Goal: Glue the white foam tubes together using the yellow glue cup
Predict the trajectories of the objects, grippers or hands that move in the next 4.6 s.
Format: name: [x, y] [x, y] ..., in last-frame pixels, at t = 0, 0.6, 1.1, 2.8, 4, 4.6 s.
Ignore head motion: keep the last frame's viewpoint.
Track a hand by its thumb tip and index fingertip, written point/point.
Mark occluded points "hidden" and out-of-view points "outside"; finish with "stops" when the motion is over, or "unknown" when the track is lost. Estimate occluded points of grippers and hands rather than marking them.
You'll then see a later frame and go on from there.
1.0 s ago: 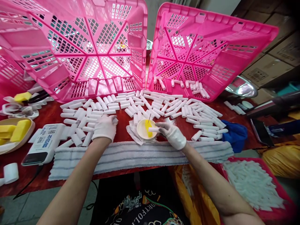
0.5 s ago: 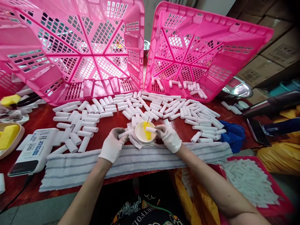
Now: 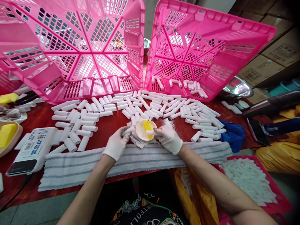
wide white tube: [127, 131] [131, 132] [135, 135] hidden hidden hidden
narrow white tube: hidden hidden hidden hidden [151, 130] [150, 138]
left hand: [131, 133]/[130, 128] [134, 134]/[132, 129] [140, 137]/[137, 131] [132, 117]/[131, 114] [134, 130]/[132, 126] [134, 132]/[133, 126]
right hand: [154, 135]/[152, 130] [154, 137]/[154, 131] [162, 127]/[159, 125] [191, 136]/[195, 138] [154, 132]/[152, 128] [152, 141]/[153, 138]

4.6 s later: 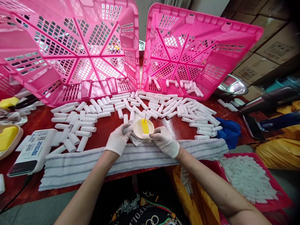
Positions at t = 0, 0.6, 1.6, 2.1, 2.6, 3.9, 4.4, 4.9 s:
narrow white tube: [148, 136] [153, 152] hidden hidden hidden hidden hidden hidden
wide white tube: [128, 129] [145, 152] hidden hidden hidden hidden hidden hidden
narrow white tube: hidden hidden hidden [148, 124] [148, 129] [155, 149] [204, 173] hidden
wide white tube: hidden hidden hidden [128, 128] [131, 128] [146, 149] [194, 176] hidden
narrow white tube: hidden hidden hidden [188, 123] [188, 123] [188, 123] [188, 123] [169, 124]
left hand: [132, 131]/[130, 126] [144, 141]/[146, 151] [126, 122]/[128, 120] [129, 131]/[129, 125] [133, 130]/[132, 123] [143, 138]/[145, 149] [140, 138]/[137, 133] [121, 125]/[118, 121]
right hand: [149, 139]/[150, 137] [154, 146]/[158, 149] unknown

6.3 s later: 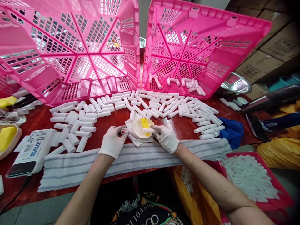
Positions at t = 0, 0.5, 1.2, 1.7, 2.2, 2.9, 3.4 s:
narrow white tube: [149, 130] [150, 132] [160, 147] hidden hidden hidden hidden
wide white tube: [124, 131] [138, 138] [155, 153] hidden hidden hidden hidden
wide white tube: hidden hidden hidden hidden [118, 125] [123, 130] [123, 135]
left hand: [128, 131]/[126, 127] [143, 139]/[141, 132] [150, 141]/[156, 144] [101, 114]/[101, 109] [120, 125]/[120, 117] [125, 130]/[123, 124] [129, 134]/[123, 131]
right hand: [152, 133]/[151, 127] [158, 131]/[155, 128] [163, 134]/[161, 145] unknown

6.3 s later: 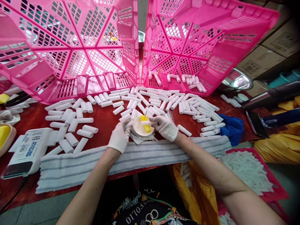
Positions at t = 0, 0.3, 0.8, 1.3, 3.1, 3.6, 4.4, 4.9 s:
narrow white tube: [147, 123] [148, 125] [149, 129] [153, 134] hidden hidden hidden hidden
wide white tube: [128, 125] [129, 125] [129, 126] [132, 132] hidden hidden hidden hidden
narrow white tube: hidden hidden hidden hidden hidden [170, 116] [146, 123] [147, 126]
left hand: [132, 126]/[130, 121] [132, 126]/[130, 121] [132, 127]/[130, 121] [138, 134]/[135, 127] [131, 128]/[128, 123] [130, 124]/[129, 117] stops
right hand: [151, 123]/[149, 120] [153, 125]/[150, 123] [153, 130]/[150, 125] [156, 134]/[156, 130] [181, 117]/[184, 114] [170, 115]/[169, 113] [151, 125]/[148, 120] [150, 127]/[148, 122]

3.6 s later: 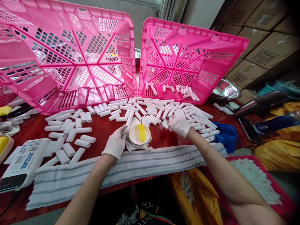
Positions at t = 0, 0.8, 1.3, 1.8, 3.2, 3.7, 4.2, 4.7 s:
narrow white tube: [166, 124] [143, 131] [144, 134] [143, 140] hidden hidden hidden hidden
narrow white tube: hidden hidden hidden hidden hidden [160, 120] [143, 131] [145, 134]
wide white tube: hidden hidden hidden hidden hidden [115, 130] [123, 137] [123, 139]
left hand: [128, 133]/[127, 126] [128, 134]/[127, 127] [128, 134]/[127, 127] [128, 134]/[127, 128] [123, 120]/[123, 117] [120, 132]/[117, 125] [127, 138]/[125, 133] [126, 140]/[125, 136]
right hand: [166, 123]/[165, 121] [148, 133]/[145, 128] [147, 135]/[145, 130] [144, 141]/[145, 141] [164, 120]/[165, 123] [158, 124]/[158, 120] [148, 131]/[146, 129] [147, 136]/[146, 131]

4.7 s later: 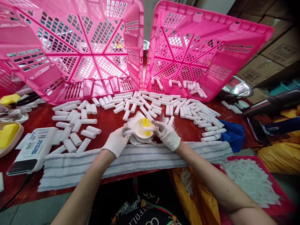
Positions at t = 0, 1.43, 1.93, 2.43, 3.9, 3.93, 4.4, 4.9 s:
narrow white tube: [150, 129] [160, 153] [178, 161] hidden hidden hidden hidden hidden
wide white tube: [128, 132] [153, 153] [170, 160] hidden hidden hidden hidden hidden
narrow white tube: [171, 122] [171, 122] [171, 122] [171, 122] [150, 125] [149, 125] [151, 130] [159, 134]
wide white tube: hidden hidden hidden [130, 116] [131, 125] [131, 125] [132, 126] [136, 134]
left hand: [131, 134]/[130, 129] [147, 143]/[151, 148] [168, 147]/[167, 154] [136, 115]/[127, 109] [134, 127]/[131, 123] [134, 127]/[131, 123] [134, 127]/[131, 123] [140, 135]/[138, 129]
right hand: [152, 130]/[150, 126] [164, 147]/[163, 152] [181, 146]/[177, 158] [197, 142]/[199, 142] [152, 127]/[151, 122] [152, 127]/[151, 122] [153, 131]/[151, 128] [160, 134]/[159, 130]

